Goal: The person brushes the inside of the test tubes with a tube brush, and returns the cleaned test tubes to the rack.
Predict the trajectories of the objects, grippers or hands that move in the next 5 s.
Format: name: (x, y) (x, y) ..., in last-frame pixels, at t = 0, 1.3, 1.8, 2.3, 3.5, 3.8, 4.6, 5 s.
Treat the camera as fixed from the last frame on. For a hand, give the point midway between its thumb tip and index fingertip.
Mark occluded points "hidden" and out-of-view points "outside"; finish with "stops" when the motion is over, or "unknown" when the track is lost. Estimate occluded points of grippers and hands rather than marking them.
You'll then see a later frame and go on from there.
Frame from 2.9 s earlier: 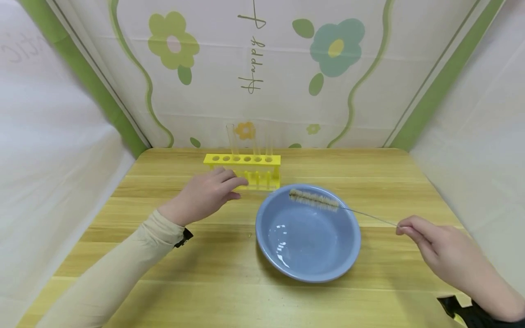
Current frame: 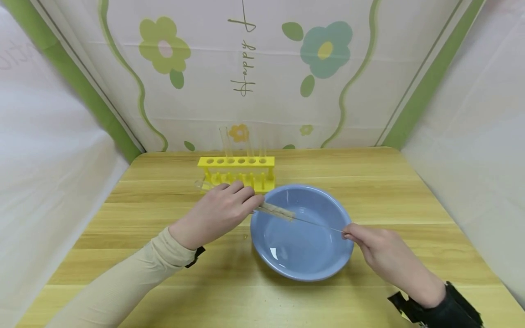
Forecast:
wire-handled tube brush: (304, 220) (276, 213) (275, 214) (276, 216) (278, 218) (283, 218) (297, 221) (302, 223)
clear glass test tube: (241, 200) (255, 206) (261, 207) (261, 211) (260, 213) (258, 212) (251, 208) (249, 208)
left hand: (254, 203) (266, 206) (270, 206) (270, 209) (265, 214) (263, 211) (257, 208) (254, 208)
right hand: (347, 241) (324, 237) (336, 238) (331, 237) (333, 244) (338, 244) (352, 247) (359, 251)

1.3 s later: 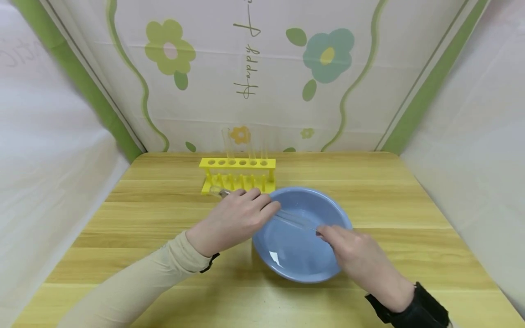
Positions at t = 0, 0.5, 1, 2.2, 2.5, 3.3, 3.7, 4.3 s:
wire-handled tube brush: (277, 214) (277, 215) (277, 217) (279, 220) (284, 220) (298, 223) (303, 225) (310, 228)
left hand: (268, 207) (272, 207) (272, 211) (267, 215) (264, 212) (259, 209) (256, 209) (253, 209)
right hand: (324, 239) (337, 240) (332, 240) (334, 246) (338, 246) (352, 250) (359, 253) (367, 256)

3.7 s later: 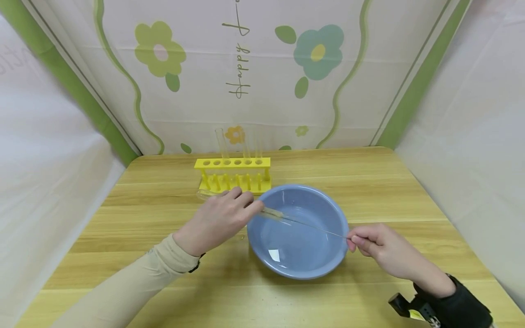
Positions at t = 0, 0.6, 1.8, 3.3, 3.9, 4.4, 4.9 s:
wire-handled tube brush: (298, 222) (305, 225) (305, 225) (291, 226) (275, 218) (269, 214) (267, 218)
clear glass test tube: (244, 208) (242, 209) (242, 204) (252, 212) (264, 214) (257, 213) (256, 216)
left hand: (250, 208) (247, 208) (251, 206) (265, 215) (272, 216) (266, 214) (266, 216)
right hand: (354, 248) (362, 251) (371, 241) (359, 231) (337, 228) (331, 222) (330, 233)

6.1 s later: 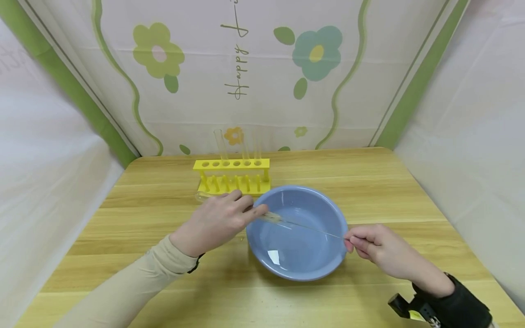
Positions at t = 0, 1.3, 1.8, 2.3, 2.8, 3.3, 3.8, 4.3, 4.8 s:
wire-handled tube brush: (295, 224) (308, 230) (310, 228) (308, 231) (307, 232) (303, 233) (275, 228) (268, 224) (268, 222)
clear glass test tube: (244, 210) (239, 210) (239, 210) (238, 211) (238, 211) (241, 212) (263, 225) (257, 221) (255, 219)
left hand: (256, 211) (253, 212) (252, 209) (252, 212) (251, 212) (253, 214) (270, 224) (267, 220) (268, 219)
right hand: (351, 248) (369, 256) (368, 255) (365, 249) (373, 247) (365, 242) (339, 237) (334, 237) (323, 244)

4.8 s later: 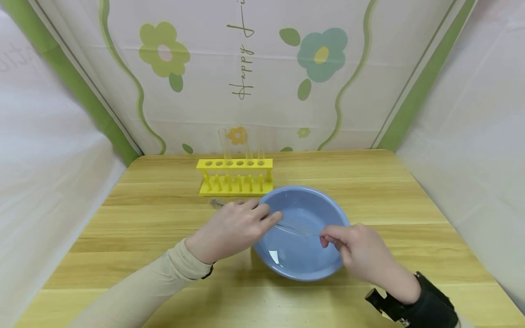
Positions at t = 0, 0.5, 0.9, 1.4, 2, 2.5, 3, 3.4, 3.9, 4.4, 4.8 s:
wire-handled tube brush: (272, 221) (274, 219) (285, 221) (297, 223) (311, 228) (335, 235) (357, 232) (348, 227) (334, 230) (325, 231) (322, 230)
clear glass test tube: (259, 219) (251, 213) (245, 210) (244, 207) (240, 207) (235, 204) (236, 199) (240, 195) (219, 179) (185, 143) (189, 132)
left hand: (272, 219) (267, 215) (260, 211) (256, 208) (252, 211) (244, 204) (248, 204) (252, 203) (239, 184) (194, 135) (193, 126)
right hand: (327, 245) (330, 246) (338, 247) (349, 248) (364, 251) (394, 254) (419, 249) (408, 247) (393, 247) (378, 243) (373, 242)

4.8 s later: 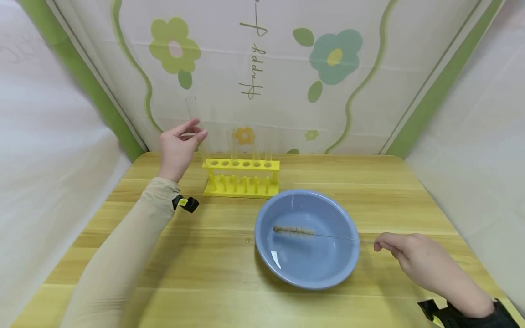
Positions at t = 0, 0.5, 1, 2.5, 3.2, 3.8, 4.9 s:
wire-handled tube brush: (330, 236) (330, 238) (327, 238) (322, 239) (330, 236) (336, 233) (351, 223)
clear glass test tube: (197, 130) (203, 132) (207, 140) (211, 155) stops
clear glass test tube: (234, 157) (234, 157) (234, 157) (234, 157) (234, 157) (233, 150) (239, 184)
left hand: (202, 124) (208, 124) (211, 133) (208, 147) (230, 144) (237, 146) (248, 183)
right hand: (383, 251) (380, 250) (376, 249) (366, 249) (375, 250) (380, 254) (408, 247)

